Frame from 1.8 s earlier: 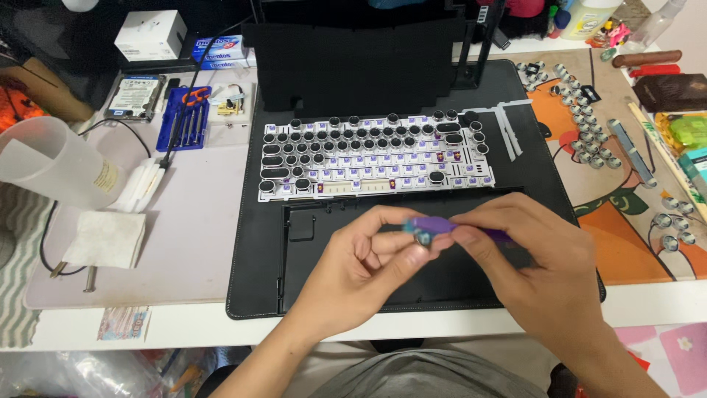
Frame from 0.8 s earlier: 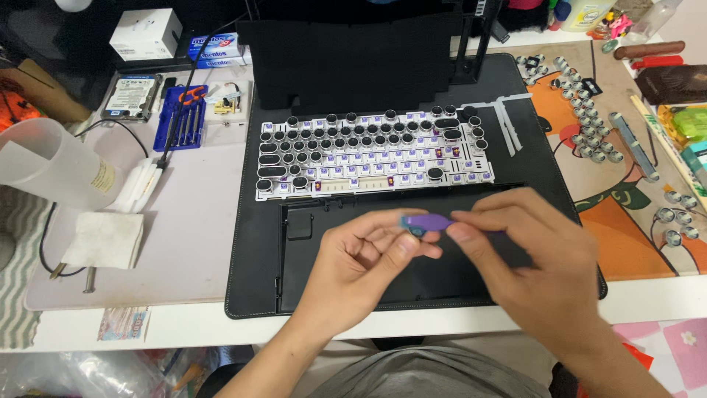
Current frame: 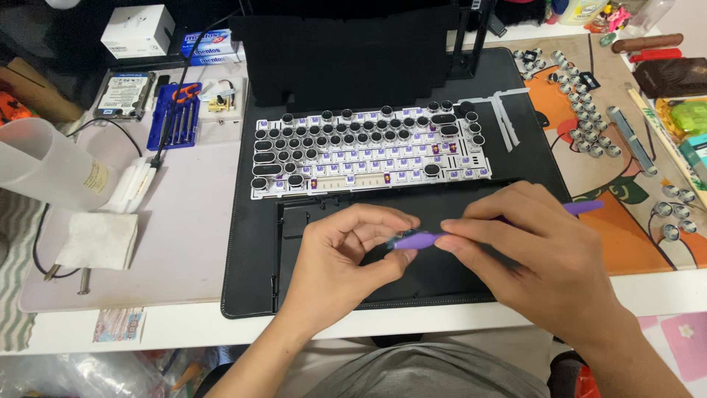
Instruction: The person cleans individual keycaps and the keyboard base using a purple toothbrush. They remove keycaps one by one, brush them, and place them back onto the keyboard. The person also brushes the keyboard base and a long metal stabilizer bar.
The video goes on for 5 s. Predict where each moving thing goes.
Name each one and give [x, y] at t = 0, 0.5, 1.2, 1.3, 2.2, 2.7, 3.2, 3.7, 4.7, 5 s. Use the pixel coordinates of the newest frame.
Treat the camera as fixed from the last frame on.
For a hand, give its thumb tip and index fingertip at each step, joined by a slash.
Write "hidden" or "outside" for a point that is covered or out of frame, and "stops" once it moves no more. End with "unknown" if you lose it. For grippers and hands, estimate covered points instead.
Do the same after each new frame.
purple toothbrush: [494, 224] [485, 225] [490, 214] [504, 205] [543, 218] [540, 222] stops
round black keycap with silver rim: [402, 238] [401, 241] [402, 232] [399, 226] [391, 182] [397, 170] [402, 166] [399, 166] hidden hidden
left hand: [412, 257]/[409, 230] [416, 264]/[395, 194] [411, 255]/[398, 228] [408, 246]/[399, 221] [395, 196]/[399, 168] [401, 181]/[408, 166] [407, 177]/[416, 162] [413, 186]/[397, 169] [419, 183]/[408, 175] [409, 177]/[405, 176]
right hand: [442, 241]/[448, 230] [439, 233]/[443, 220] [448, 219]/[454, 211] [467, 204]/[472, 197] [501, 231]/[506, 229] [504, 233]/[510, 237] stops

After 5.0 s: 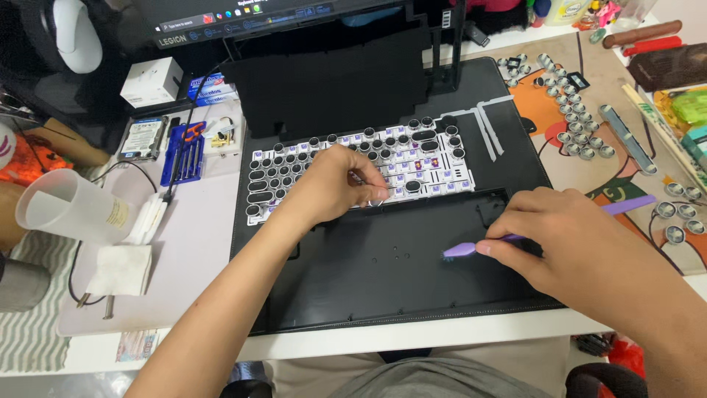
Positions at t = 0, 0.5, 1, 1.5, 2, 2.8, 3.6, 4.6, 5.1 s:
round black keycap with silver rim: hidden [386, 192] [385, 194] [384, 196] [384, 193] [388, 194] [380, 200] [381, 202] [371, 176]
left hand: [389, 196]/[385, 195] [398, 182]/[390, 183] [389, 181]/[386, 186] [388, 185]/[384, 188] [387, 180]/[386, 188] [387, 181]/[384, 190] [380, 190]/[381, 189] [377, 198]/[380, 195] [360, 167]/[368, 173]

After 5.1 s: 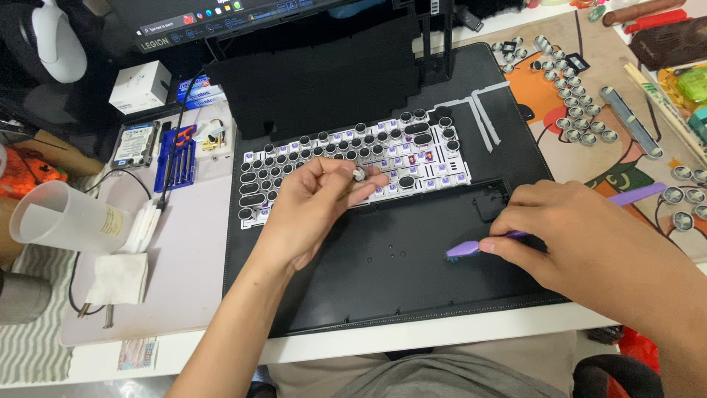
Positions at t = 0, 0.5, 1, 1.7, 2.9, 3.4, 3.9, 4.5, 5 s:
purple toothbrush: [519, 233] [518, 234] [517, 235] [516, 239] [520, 238] outside [700, 184] [470, 238] [441, 222]
round black keycap with silver rim: [359, 174] [343, 178] [339, 178] [365, 180] hidden [377, 187] stops
round black keycap with silver rim: hidden hidden hidden hidden hidden hidden [677, 195] [418, 241] [351, 251]
left hand: [347, 165]/[356, 170] [336, 167]/[345, 162] [341, 191]/[346, 164] [373, 195]/[369, 173] [372, 193]/[378, 197] [378, 198]/[382, 187] [368, 258]/[380, 240] [413, 285]/[399, 230] [365, 262]/[365, 235]
right hand: [484, 248]/[493, 247] [483, 247]/[494, 249] [483, 249]/[492, 250] [482, 251]/[496, 252] [486, 252]/[498, 252] [701, 173]/outside [677, 223]/[698, 231] [426, 243]/[424, 242] [424, 233]/[415, 213]

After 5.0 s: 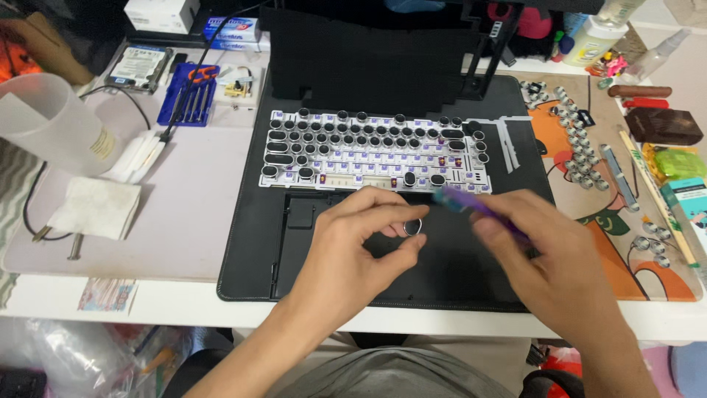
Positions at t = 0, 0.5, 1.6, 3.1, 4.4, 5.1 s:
purple toothbrush: [497, 219] [493, 229] [493, 223] [523, 209] [458, 195] [460, 193]
round black keycap with silver rim: [412, 227] [411, 230] [428, 228] [415, 210] [424, 177] [425, 175]
left hand: [424, 240]/[430, 214] [411, 243]/[415, 172] [429, 245]/[437, 212] [425, 224]/[420, 214] [404, 233]/[407, 243] [387, 208]/[395, 205]
right hand: [480, 226]/[469, 207] [457, 229]/[463, 221] [465, 218]/[471, 217] [497, 194]/[499, 195] [430, 191]/[427, 181] [429, 186]/[429, 175]

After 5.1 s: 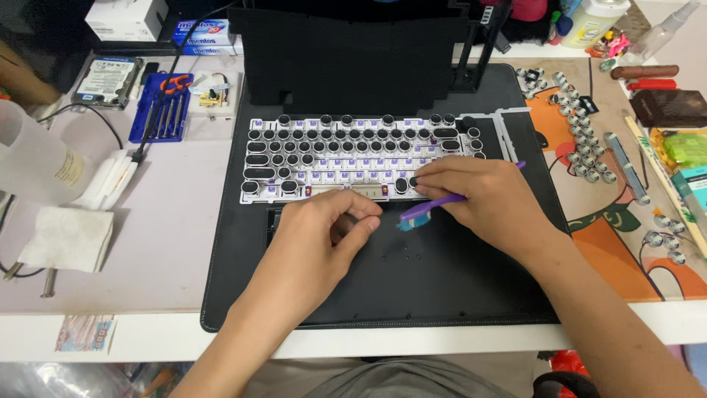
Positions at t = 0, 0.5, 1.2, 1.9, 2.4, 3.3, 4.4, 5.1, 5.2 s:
purple toothbrush: [453, 199] [455, 197] [454, 207] [457, 198] [472, 195] [452, 163] [444, 160] stops
left hand: [374, 224]/[382, 219] [407, 202]/[418, 185] [409, 182]/[417, 176] [403, 188]/[421, 161] [426, 171]/[428, 148] [403, 196]/[411, 171] [410, 183]/[411, 162] stops
right hand: [419, 194]/[419, 182] [426, 196]/[421, 188] [434, 194]/[429, 193] [425, 191]/[420, 174] [435, 189]/[432, 169] [430, 175]/[419, 174] [430, 180]/[419, 178] [428, 185]/[421, 178] [425, 186]/[418, 181]

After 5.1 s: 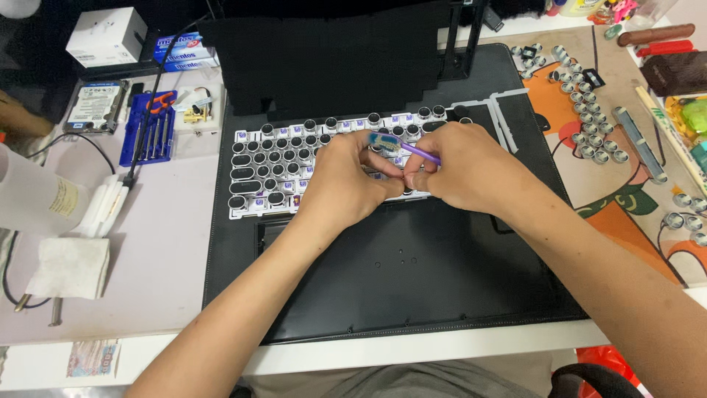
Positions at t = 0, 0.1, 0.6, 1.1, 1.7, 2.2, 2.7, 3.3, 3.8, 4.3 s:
purple toothbrush: [431, 158] [427, 156] [477, 159] [449, 176] [460, 120] [467, 160] [463, 166] [459, 170] stops
left hand: [403, 188]/[395, 159] [402, 186]/[395, 158] [394, 200]/[402, 171] [402, 198]/[407, 180] [410, 194]/[407, 175] [409, 181]/[400, 169] [401, 186]/[406, 174] [412, 180]/[406, 179] [407, 180]/[411, 174] [410, 181]/[414, 181]
right hand: [418, 182]/[411, 176] [415, 184]/[408, 179] [450, 173]/[444, 165] [427, 188]/[428, 181] [436, 140]/[451, 135] [420, 160]/[453, 177] [423, 185]/[424, 161] [417, 190]/[431, 177] [431, 185]/[434, 181] [440, 183]/[434, 182]

